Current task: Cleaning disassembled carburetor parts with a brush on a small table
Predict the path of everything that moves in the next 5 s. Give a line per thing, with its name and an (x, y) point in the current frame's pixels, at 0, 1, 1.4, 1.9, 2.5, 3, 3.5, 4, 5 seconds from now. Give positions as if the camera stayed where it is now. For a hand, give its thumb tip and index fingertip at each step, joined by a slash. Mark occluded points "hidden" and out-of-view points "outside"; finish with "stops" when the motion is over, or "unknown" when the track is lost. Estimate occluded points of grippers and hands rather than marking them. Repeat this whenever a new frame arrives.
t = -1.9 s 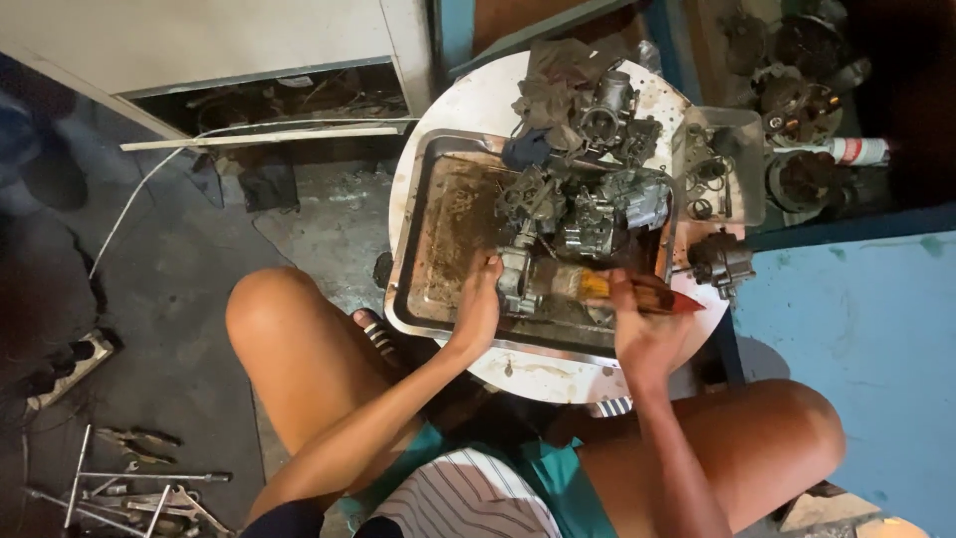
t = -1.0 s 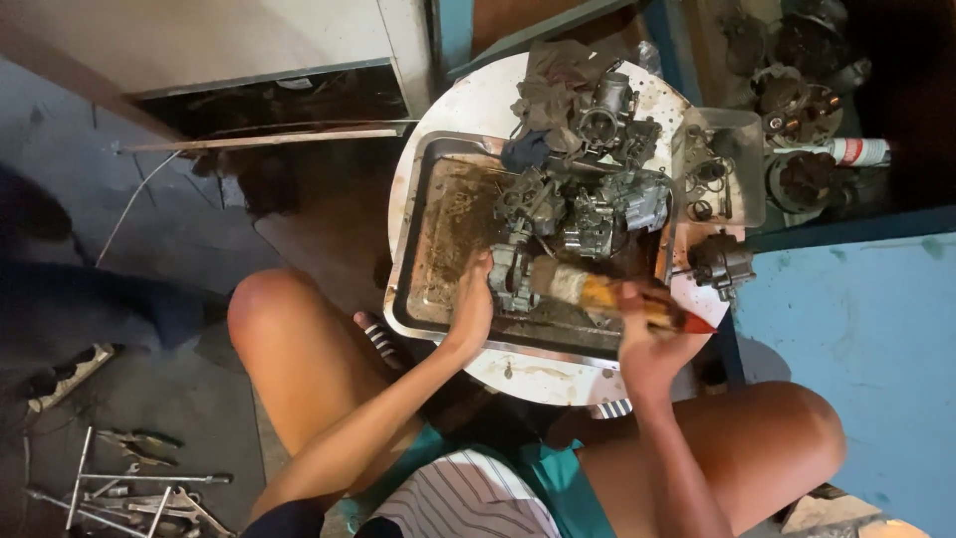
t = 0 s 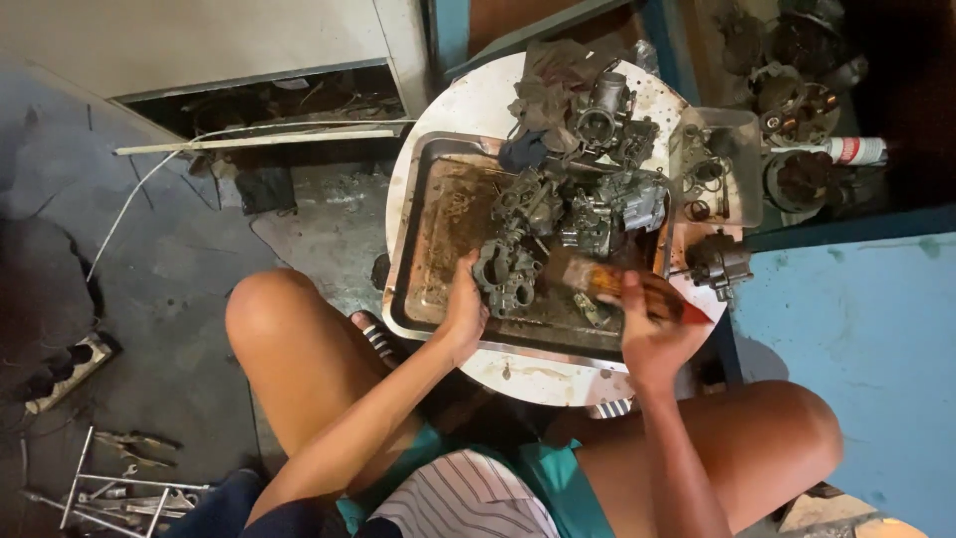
paintbrush with red-tipped yellow handle: (621, 287) (603, 308) (609, 298) (643, 291) (628, 288) (636, 291) (627, 291) (620, 303) (643, 308)
small grey carburetor housing with round bores: (506, 276) (508, 295) (514, 300) (522, 302) (530, 306) stops
left hand: (470, 251)/(481, 251) (481, 259)/(504, 273) (487, 267)/(507, 278) (490, 277)/(504, 291) (520, 296)/(526, 286) (533, 313)/(525, 282) (533, 324)/(531, 290) (529, 322)/(525, 289) (523, 318)/(525, 288)
right hand: (621, 276)/(639, 281) (582, 299)/(614, 300) (606, 297)/(625, 300) (637, 273)/(649, 284) (624, 275)/(634, 283) (641, 277)/(644, 291) (623, 273)/(628, 285) (621, 288)/(627, 299) (633, 292)/(642, 306)

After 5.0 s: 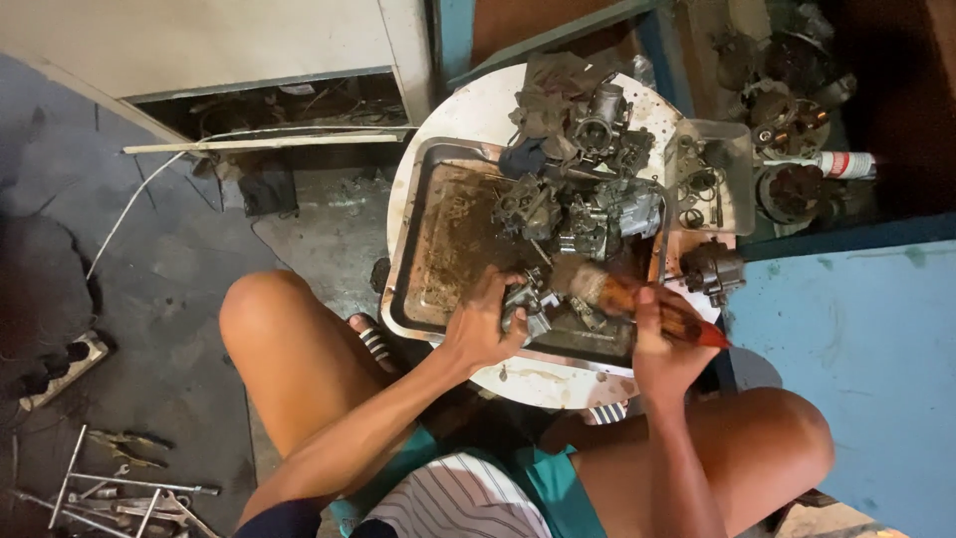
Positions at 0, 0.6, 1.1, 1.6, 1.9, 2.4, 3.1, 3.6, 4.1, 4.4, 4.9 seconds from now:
paintbrush with red-tipped yellow handle: (636, 305) (621, 313) (601, 308) (577, 310) (571, 314) (560, 306) (568, 309) (546, 311) (560, 299) (557, 303) (510, 327)
small grey carburetor housing with round bores: (529, 303) (514, 298) (503, 300) (499, 300) (500, 302) (503, 297) (505, 297) (509, 300) (506, 299) (501, 300) (481, 273)
left hand: (519, 315)/(520, 286) (493, 290)/(504, 278) (469, 278)/(484, 285) (471, 265)/(488, 278) (472, 268)/(487, 279) (470, 269)/(487, 281) (473, 274)/(494, 281) (475, 274)/(498, 279) (474, 276)/(496, 287) (471, 274)/(494, 282) (446, 259)/(458, 264)
right hand: (626, 289)/(634, 302) (621, 299)/(632, 316) (584, 300)/(609, 310) (576, 325)/(591, 314) (572, 337)/(591, 315) (550, 311)/(579, 296) (559, 313)/(589, 306) (532, 312)/(557, 309) (560, 307)/(576, 310) (539, 306)/(565, 304) (529, 333)/(522, 336)

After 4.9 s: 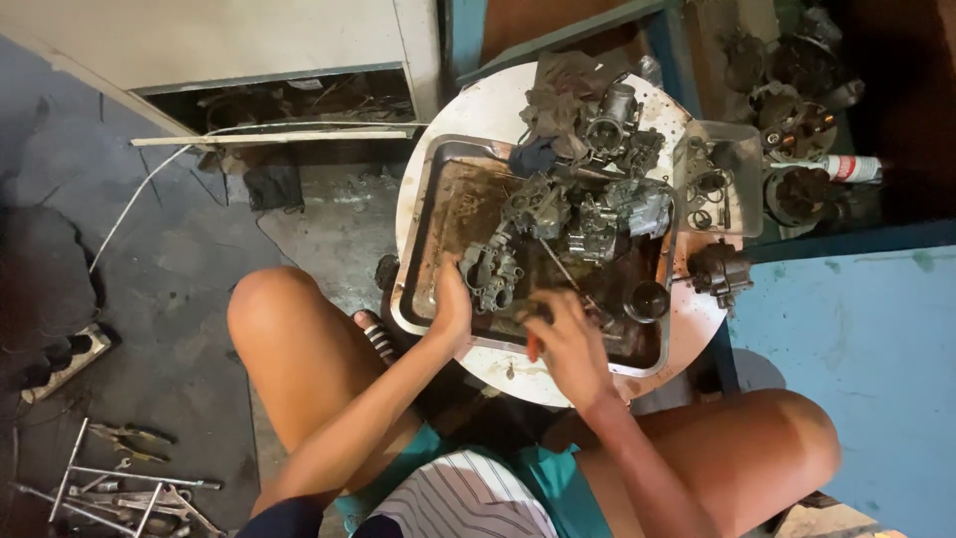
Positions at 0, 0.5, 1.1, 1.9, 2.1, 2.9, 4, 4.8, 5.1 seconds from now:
paintbrush with red-tipped yellow handle: (535, 326) (490, 321) stops
small grey carburetor housing with round bores: (491, 272) (493, 267) (526, 299) (537, 330) (540, 335) (639, 367) (753, 344) (758, 333) (758, 333)
left hand: (458, 257)/(468, 263) (458, 249)/(464, 263) (506, 263)/(522, 272) (524, 276)/(541, 273) (522, 279)/(526, 280) (608, 325)/(611, 315) (718, 371)/(729, 330) (720, 345)/(724, 308) (724, 335)/(729, 306)
right hand: (539, 333)/(533, 336) (528, 312)/(528, 297) (511, 339)/(535, 255) (520, 348)/(545, 293) (527, 363)/(553, 299) (576, 374)/(622, 329) (696, 368)/(741, 344) (700, 346)/(718, 324) (695, 344)/(717, 326)

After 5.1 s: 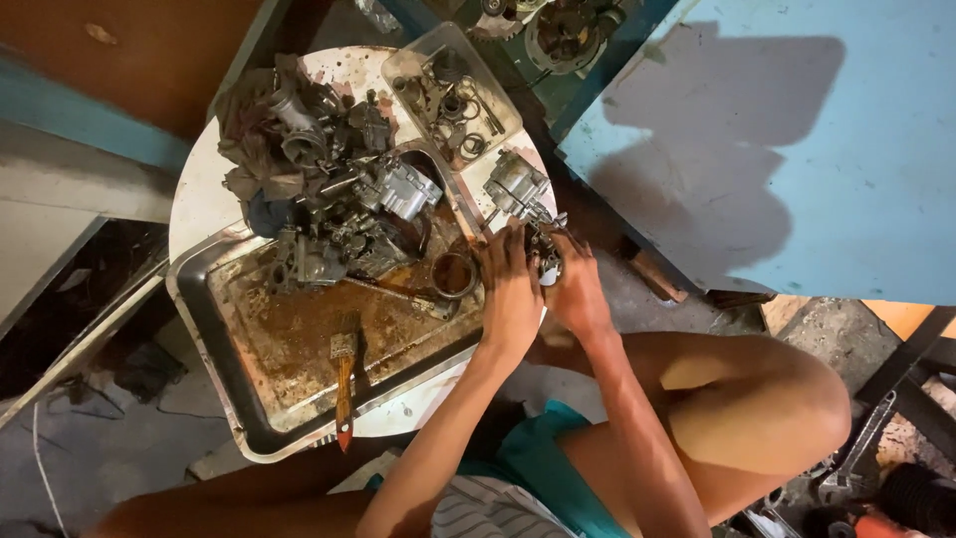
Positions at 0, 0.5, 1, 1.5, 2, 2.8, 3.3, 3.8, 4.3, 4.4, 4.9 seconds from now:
small grey carburetor housing with round bores: (541, 251) (543, 256) (536, 249) (475, 305) stops
left hand: (536, 258)/(522, 226) (536, 261)/(524, 231) (546, 270)/(528, 240) (416, 366)/(408, 343) (324, 411)/(306, 386) (330, 466)/(316, 422) (297, 498)/(280, 464) (291, 487)/(276, 459) (256, 419)/(228, 363) (251, 381)/(224, 322) (307, 304)/(248, 251)
right hand: (535, 271)/(543, 239) (531, 273)/(549, 242) (544, 281)/(552, 220) (434, 353)/(449, 325) (389, 421)/(343, 395) (372, 412)/(355, 382) (347, 424)/(327, 390) (333, 418)/(322, 383) (275, 391)/(267, 338) (292, 350)/(277, 295) (345, 304)/(299, 235)

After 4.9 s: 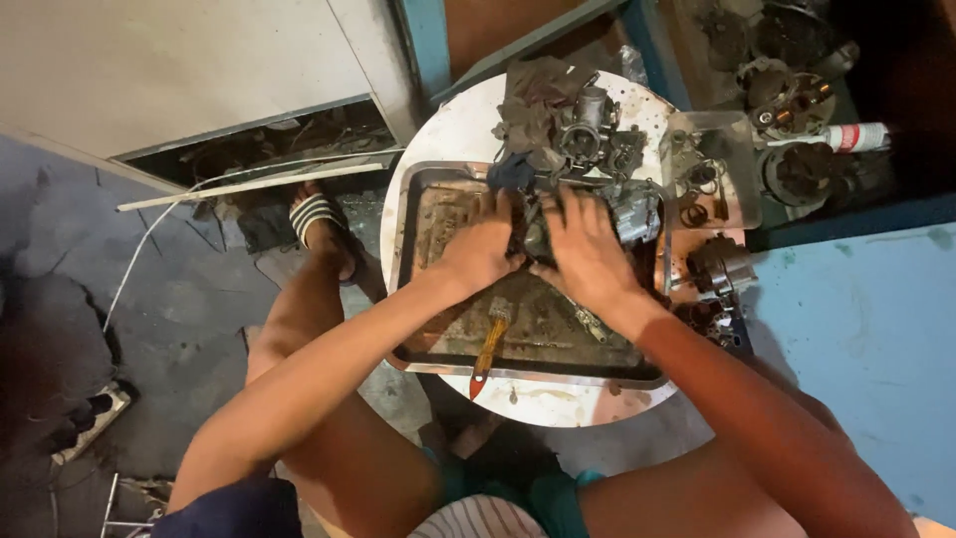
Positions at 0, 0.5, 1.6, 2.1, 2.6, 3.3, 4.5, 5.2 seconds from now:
paintbrush with red-tipped yellow handle: (490, 345) (490, 345) (490, 345) (490, 345) (490, 345) (481, 343) (700, 300) (674, 305)
grimy carburetor body with linkages: (529, 227) (511, 218) (505, 251) (485, 291) (483, 291) (465, 274) (477, 290) (492, 296)
left hand: (530, 258)/(507, 191) (517, 245)/(497, 245) (492, 261)/(461, 217) (507, 306)/(493, 273) (496, 289)/(460, 289) (473, 254)/(450, 267) (473, 261)/(474, 275) (497, 264)/(495, 279)
right hand: (538, 274)/(548, 202) (513, 250)/(520, 195) (509, 294)/(524, 213) (492, 342)/(485, 265) (496, 358)/(524, 246) (477, 390)/(480, 371) (699, 287)/(699, 296) (661, 305)/(665, 298)

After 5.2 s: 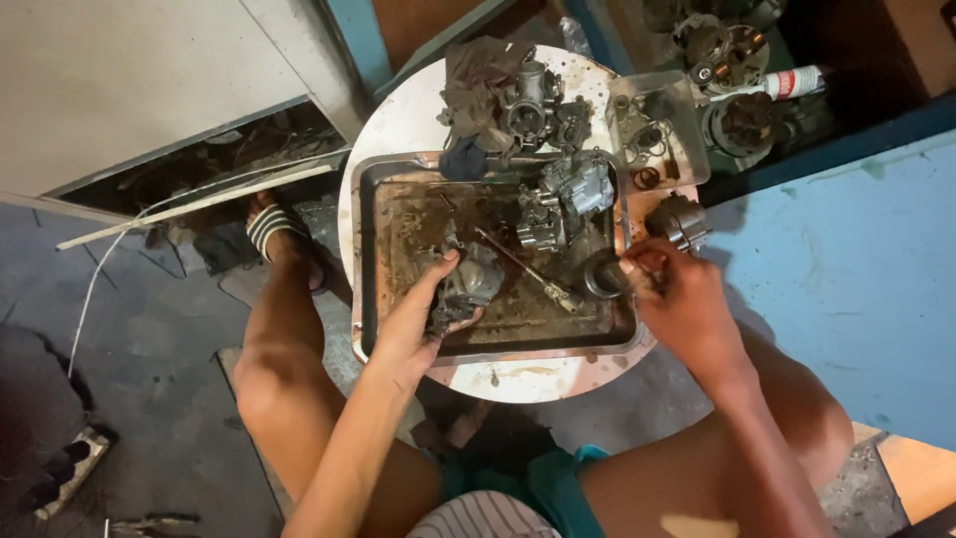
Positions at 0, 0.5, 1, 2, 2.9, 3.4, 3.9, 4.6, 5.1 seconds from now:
paintbrush with red-tipped yellow handle: (642, 269) (625, 276) (620, 277) (583, 255) (579, 229) (540, 250) (525, 257) (524, 284) (497, 280)
grimy carburetor body with linkages: (463, 284) (474, 288) (469, 285) (489, 274) (499, 257) (473, 279) (462, 279) (427, 277) (440, 276)
left hand: (460, 251)/(464, 267) (467, 261)/(468, 276) (472, 256)/(470, 273) (471, 226)/(496, 255) (474, 204)/(480, 222) (449, 254)/(457, 263) (443, 252)/(445, 266) (387, 237)/(408, 250) (401, 247)/(423, 251)
right hand: (628, 270)/(632, 263) (606, 275)/(604, 268) (592, 278)/(607, 279) (595, 246)/(602, 244) (586, 235)/(592, 229) (521, 257)/(539, 258) (521, 256)/(539, 259) (539, 295)/(545, 276) (514, 298)/(529, 286)

